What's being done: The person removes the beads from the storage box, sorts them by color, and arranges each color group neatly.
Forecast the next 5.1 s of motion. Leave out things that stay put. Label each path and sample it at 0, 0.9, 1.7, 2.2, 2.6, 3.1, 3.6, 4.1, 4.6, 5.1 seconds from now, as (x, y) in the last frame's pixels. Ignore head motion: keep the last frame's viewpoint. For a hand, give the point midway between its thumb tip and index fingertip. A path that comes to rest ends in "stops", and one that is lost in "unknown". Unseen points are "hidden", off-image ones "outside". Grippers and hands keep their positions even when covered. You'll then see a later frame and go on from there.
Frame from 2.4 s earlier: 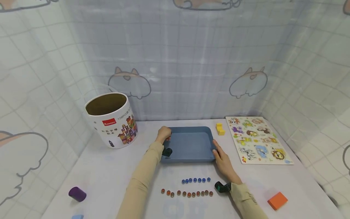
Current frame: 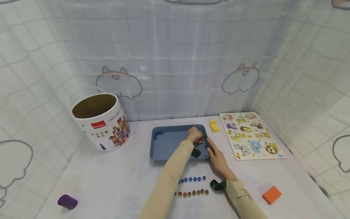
red glass bead: (201, 140) (156, 176) (153, 192) stops
left hand: (199, 137) (153, 176) (152, 161) (158, 133) (158, 134) (166, 131) (188, 145) (203, 147) (200, 146) (197, 142)

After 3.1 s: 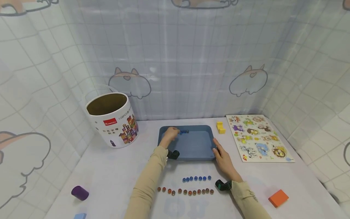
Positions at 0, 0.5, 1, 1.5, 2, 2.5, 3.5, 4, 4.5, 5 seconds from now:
red glass bead: hidden hidden hidden (211, 147) (206, 145) (179, 172) (151, 194) stops
left hand: (173, 131) (194, 145) (209, 148) (206, 146) (203, 142) (177, 172) (157, 169) (196, 155) (205, 155) (204, 149)

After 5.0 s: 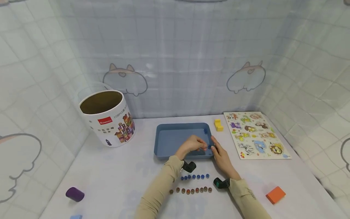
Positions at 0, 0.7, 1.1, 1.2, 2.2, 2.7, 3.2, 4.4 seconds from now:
blue glass bead: (206, 148) (173, 166) (176, 177) (176, 178) hidden hidden (176, 178) (176, 178)
blue glass bead: hidden (210, 153) (210, 153) (210, 153) (211, 152) (208, 150) (181, 150) (171, 179)
left hand: (203, 148) (169, 167) (171, 180) (171, 180) (207, 151) (205, 148) (177, 152) (177, 164)

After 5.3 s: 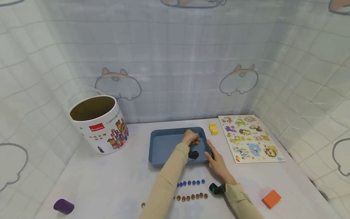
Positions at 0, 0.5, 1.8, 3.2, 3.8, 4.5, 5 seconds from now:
blue glass bead: (199, 139) (201, 143) (160, 185) hidden hidden (160, 187) (160, 187)
blue glass bead: (200, 134) (200, 134) (200, 134) (200, 134) (202, 138) (190, 132) (160, 157)
left hand: (194, 139) (198, 139) (156, 186) (190, 136) (196, 136) (185, 130) (157, 152)

